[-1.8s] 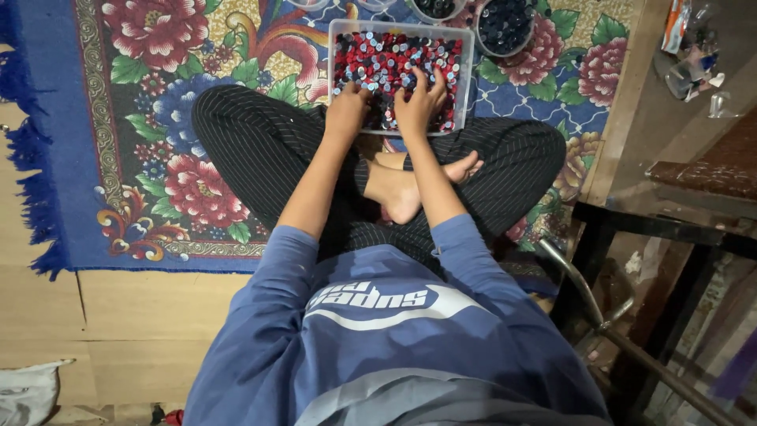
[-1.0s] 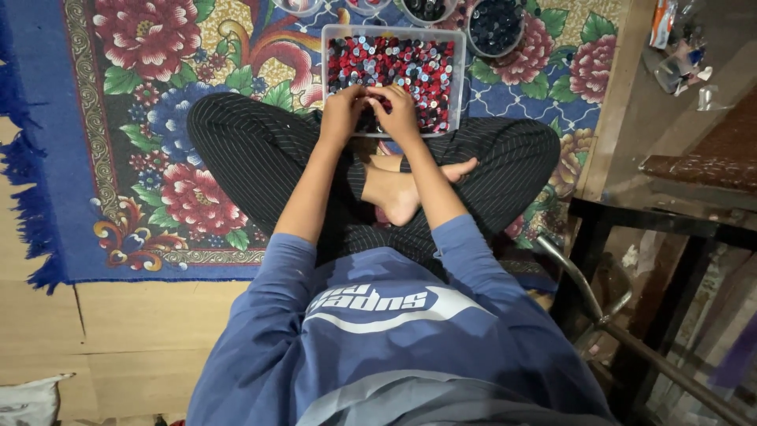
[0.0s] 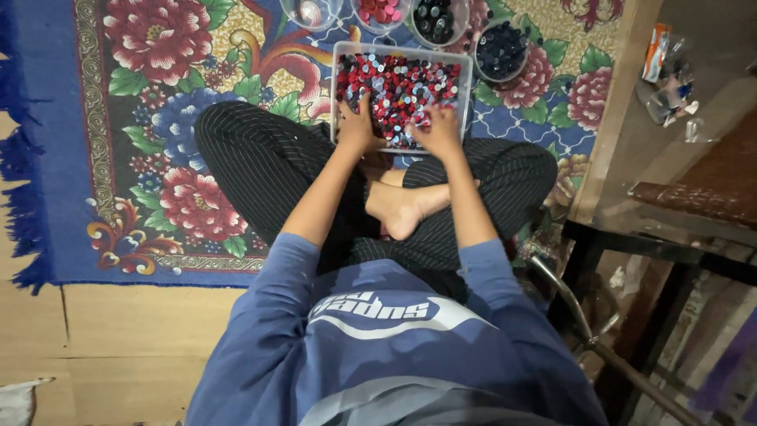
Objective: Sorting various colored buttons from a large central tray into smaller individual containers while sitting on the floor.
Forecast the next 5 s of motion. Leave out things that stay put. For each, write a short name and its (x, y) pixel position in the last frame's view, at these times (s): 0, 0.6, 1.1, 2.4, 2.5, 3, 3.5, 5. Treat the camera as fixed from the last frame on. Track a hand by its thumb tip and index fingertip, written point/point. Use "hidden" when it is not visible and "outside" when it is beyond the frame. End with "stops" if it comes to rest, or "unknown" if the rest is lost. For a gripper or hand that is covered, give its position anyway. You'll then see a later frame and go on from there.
left hand: (387, 144)/(365, 93) (364, 100)/(364, 69) (365, 110)/(368, 89) (374, 104)/(367, 98) (373, 107)/(368, 99) (380, 109)/(378, 104) (375, 105)/(373, 100) (393, 98)/(390, 93)
right hand: (408, 129)/(426, 111) (416, 100)/(429, 76) (401, 113)/(400, 95) (383, 46)/(403, 10) (392, 67)/(400, 44) (398, 98)/(398, 86) (408, 105)/(409, 83) (416, 98)/(427, 88)

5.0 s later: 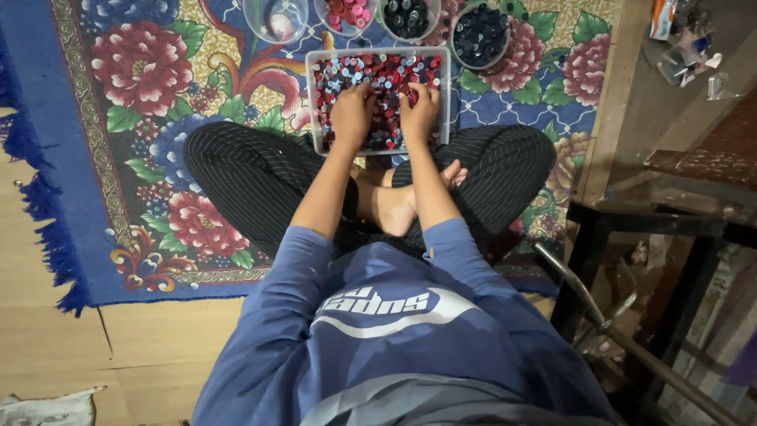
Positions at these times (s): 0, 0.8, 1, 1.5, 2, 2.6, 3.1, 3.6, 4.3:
left hand: (373, 101)/(369, 96) (355, 30)/(338, 8) (363, 95)/(357, 82) (367, 116)/(366, 107) (378, 116)/(383, 106) (369, 104)/(375, 95) (359, 47)/(358, 38) (378, 66)/(363, 62) (358, 106)/(345, 104)
right hand: (399, 97)/(408, 85) (401, 92)/(403, 86) (405, 94)/(404, 85) (391, 95)/(394, 88) (402, 93)/(406, 86) (407, 91)/(414, 73) (404, 104)/(402, 89) (398, 108)/(394, 100) (361, 90)/(368, 60)

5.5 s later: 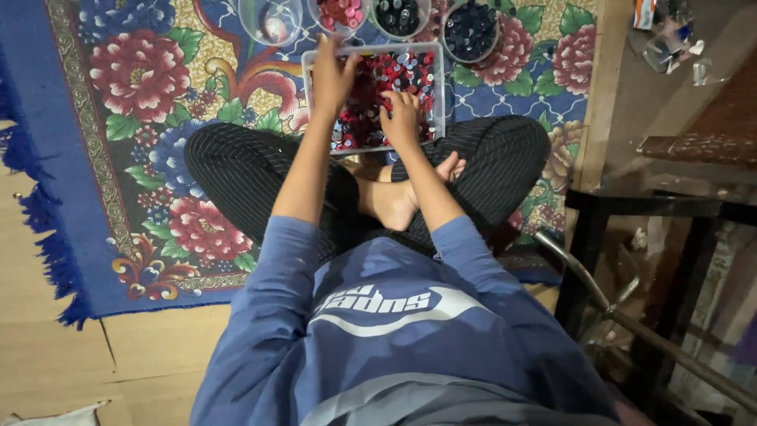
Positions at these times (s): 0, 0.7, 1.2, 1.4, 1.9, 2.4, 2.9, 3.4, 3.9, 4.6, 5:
pink button: hidden hidden hidden hidden hidden (380, 103) (390, 67) hidden hidden hidden hidden
left hand: (355, 56)/(343, 36) (359, 115)/(354, 103) (357, 106)/(354, 98) (354, 105)/(353, 99) (338, 105)/(339, 88) (351, 117)/(353, 105) (353, 116)/(354, 104) (354, 115)/(354, 103) (381, 134)/(376, 123) (382, 140)/(372, 140) (390, 49)/(357, 47)
right hand: (383, 109)/(383, 93) (384, 107)/(384, 97) (381, 112)/(379, 102) (383, 108)/(380, 98) (399, 100)/(393, 88) (382, 105)/(382, 104) (386, 74)/(386, 67) (412, 94)/(412, 82) (396, 108)/(404, 97) (395, 102)/(400, 96) (395, 95)/(399, 91)

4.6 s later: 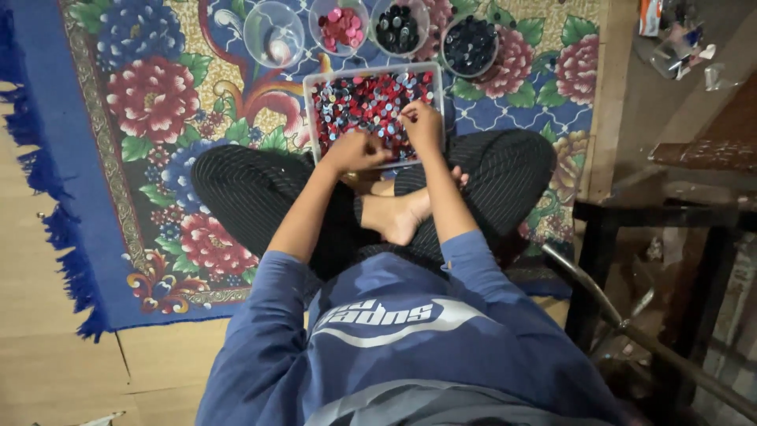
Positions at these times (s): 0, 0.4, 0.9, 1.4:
left hand: (386, 157)/(378, 158) (392, 71)/(361, 71) (397, 60)/(367, 66) (381, 57)/(378, 57)
right hand: (399, 120)/(404, 114) (399, 114)/(402, 110) (399, 111)/(402, 105) (399, 104)/(404, 98)

